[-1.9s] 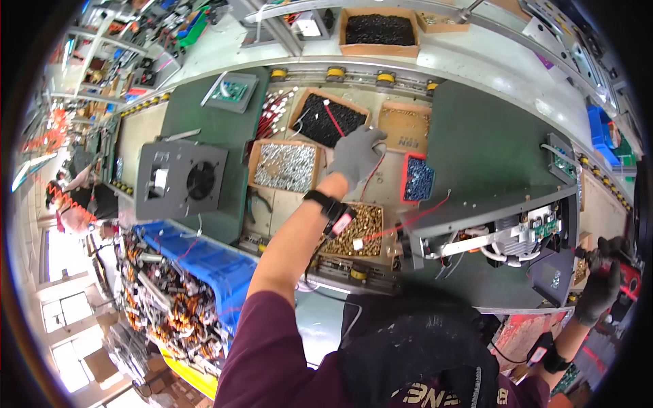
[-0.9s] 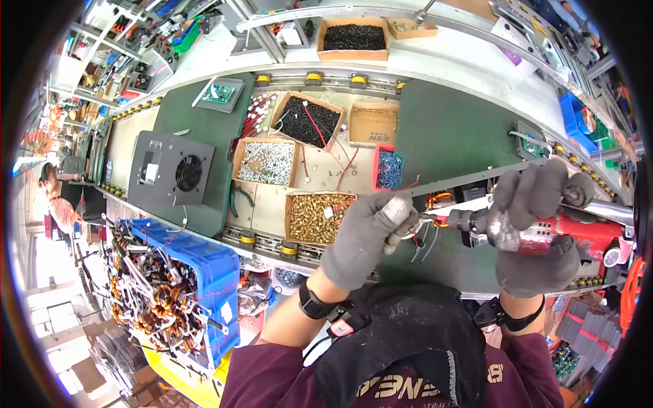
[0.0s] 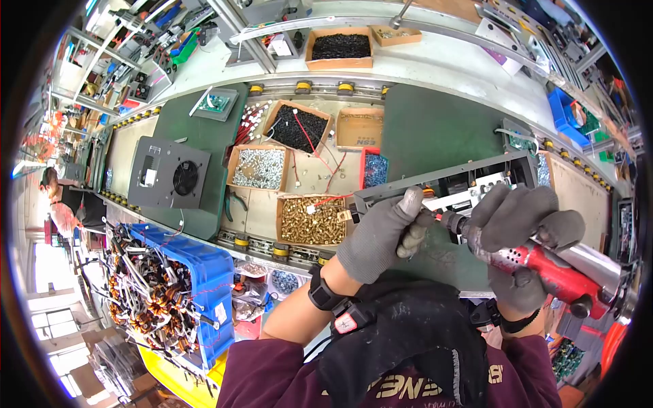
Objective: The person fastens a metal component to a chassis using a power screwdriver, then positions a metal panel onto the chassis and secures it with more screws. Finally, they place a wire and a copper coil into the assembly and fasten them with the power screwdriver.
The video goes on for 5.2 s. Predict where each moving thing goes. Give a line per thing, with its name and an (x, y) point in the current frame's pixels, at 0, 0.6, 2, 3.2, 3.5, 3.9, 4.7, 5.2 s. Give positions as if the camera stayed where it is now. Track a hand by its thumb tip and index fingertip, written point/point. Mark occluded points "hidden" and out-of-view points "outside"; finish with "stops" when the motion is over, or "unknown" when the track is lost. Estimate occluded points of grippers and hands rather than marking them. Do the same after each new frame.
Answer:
red power screwdriver: (536, 263) (561, 245) (449, 195) (592, 303) (533, 306) hidden hidden hidden
dark gray metal chassis with coil: (454, 194) (454, 194) (432, 203) (450, 204) (446, 201) (465, 209) (479, 215) (465, 215)
silver pneumatic driver with long bit: hidden hidden hidden hidden hidden hidden (418, 14) (539, 193)
left hand: (411, 190)/(420, 225) (311, 169)/(319, 182) (378, 242)/(377, 240) (353, 223)/(333, 218) (355, 225)/(337, 219) (386, 238)/(370, 229) (393, 238)/(369, 226) (411, 228)/(385, 185)
right hand: (510, 304)/(540, 236) (576, 263)/(565, 210) (423, 201)/(424, 171) (579, 287)/(589, 277) (524, 307)/(534, 304) (583, 271)/(588, 265) unknown

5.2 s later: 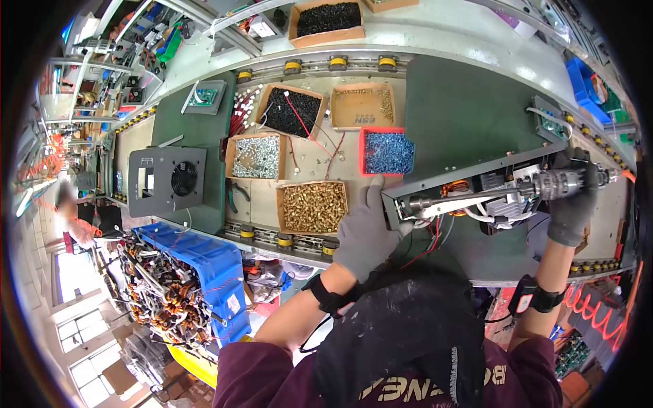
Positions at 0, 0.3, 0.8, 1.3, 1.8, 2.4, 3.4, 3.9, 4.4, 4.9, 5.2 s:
dark gray metal chassis with coil: (477, 199) (478, 205) (489, 210) (485, 209) (483, 211) (482, 210) (474, 172) (474, 172) (471, 169) (502, 161) (499, 163)
silver pneumatic driver with long bit: (559, 184) (519, 179) (568, 188) (557, 182) (547, 182) (545, 183) (615, 270) hidden hidden hidden hidden
left hand: (407, 228)/(377, 180) (409, 221)/(389, 183) (414, 215)/(403, 183) (414, 222)/(400, 183) (415, 221)/(401, 181) (416, 222)/(402, 181) (567, 300)/(575, 259) (412, 128)/(380, 89) (431, 247)/(412, 187) (403, 129)/(389, 95) (394, 176)/(377, 140)
right hand: (589, 167)/(578, 152) (542, 153)/(529, 149) (592, 168)/(581, 154) (579, 159)/(568, 149) (565, 158)/(557, 155) (568, 159)/(560, 155) unknown

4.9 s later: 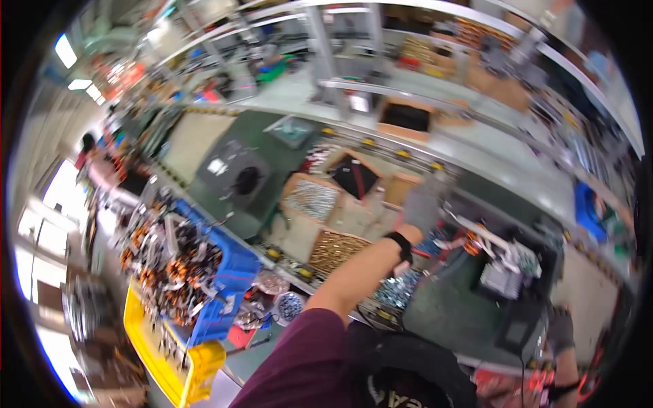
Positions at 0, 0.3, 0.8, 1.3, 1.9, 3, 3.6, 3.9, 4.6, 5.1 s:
dark gray metal chassis with coil: (500, 260) (497, 262) (474, 278) (484, 318) (499, 369) outside outside outside (487, 319) (492, 301)
silver metal panel with green circuit board: hidden hidden hidden outside outside outside hidden hidden (523, 255) (492, 214)
left hand: (440, 209)/(438, 184) (426, 236)/(425, 207) (389, 265)/(393, 246) (455, 341)/(461, 336) (498, 322)/(495, 318) (402, 382)/(423, 378) unknown
right hand: (550, 326)/(550, 305) (535, 316)/(532, 306) (530, 348)/(530, 335) unknown

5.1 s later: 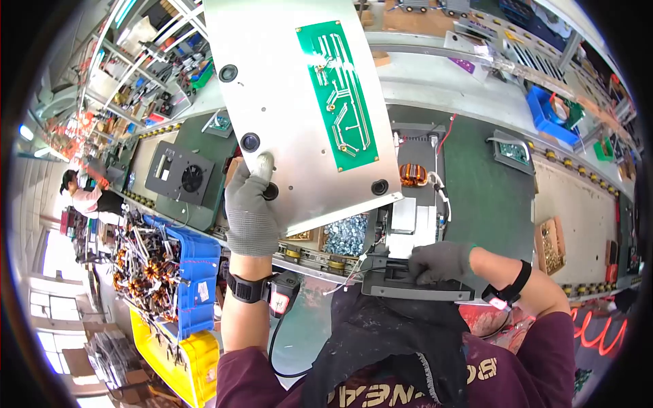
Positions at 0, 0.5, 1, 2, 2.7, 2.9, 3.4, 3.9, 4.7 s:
dark gray metal chassis with coil: (416, 219) (416, 217) (416, 283) stops
silver metal panel with green circuit board: (304, 112) (297, 124) (320, 114) (398, 141) (391, 171) (407, 179) (409, 192) (417, 196) (417, 194)
black cable with white connector: hidden (443, 248) (509, 209) (492, 207) (468, 203) (472, 222) (452, 221) stops
left hand: (263, 155)/(273, 152) (263, 180)/(266, 176) (276, 174)/(283, 165) (343, 172)/(350, 172) (354, 190)/(356, 200) (380, 196)/(381, 205) (383, 217)/(374, 227) (387, 229)/(374, 234) (389, 238)/(376, 244)
right hand: (424, 284)/(417, 273) (423, 260)/(415, 253) (457, 198)/(446, 195) (458, 206)/(438, 174) (481, 198)/(476, 195) (509, 213)/(503, 212) (448, 198)/(445, 198) (456, 194)/(453, 189) (480, 214)/(484, 193)

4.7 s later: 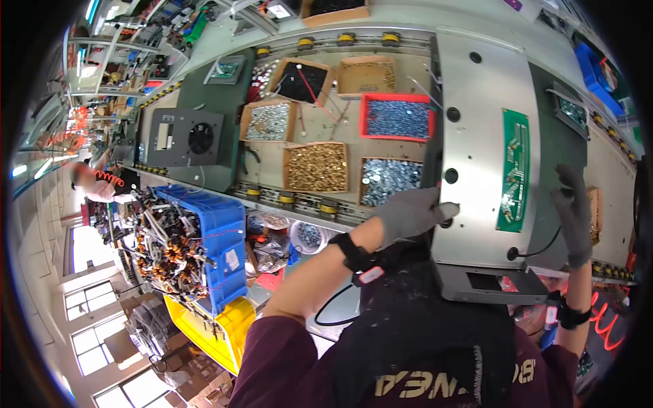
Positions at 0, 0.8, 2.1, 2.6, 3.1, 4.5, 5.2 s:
red power screwdriver: hidden (534, 308) (418, 314) (423, 330) (424, 315) (431, 343) (479, 333)
silver metal panel with green circuit board: (488, 153) (494, 178) stops
left hand: (455, 209)/(435, 210) (312, 176)/(308, 168) (369, 259)/(382, 269) (403, 272)/(413, 275) (429, 228)/(426, 232) (461, 291)/(453, 298) (420, 310)/(404, 302)
right hand: (557, 194)/(561, 168) (538, 317)/(543, 310) (398, 332)/(424, 300) (406, 344)/(416, 324) (401, 331)/(427, 306) (410, 356)/(440, 335) (465, 343)/(483, 325)

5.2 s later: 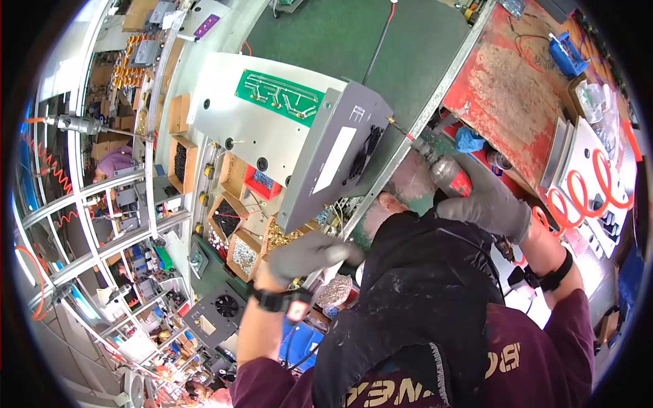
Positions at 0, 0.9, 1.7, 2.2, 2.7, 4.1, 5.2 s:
red power screwdriver: (456, 181) (448, 147) (505, 91) (521, 89) hidden (118, 196) (147, 171)
silver metal panel with green circuit board: (260, 112) (271, 117) (282, 105) stops
left hand: (346, 251)/(355, 256) (332, 88)/(313, 78) (216, 210)/(220, 206) (258, 212)/(260, 211) (266, 174)/(264, 169) (205, 173)/(225, 170) (247, 163)/(243, 167)
right hand: (439, 213)/(443, 172) (438, 177)/(443, 132) (500, 100)/(492, 94) (505, 82)/(504, 80) outside (125, 209)/(118, 185) (147, 181)/(145, 159)

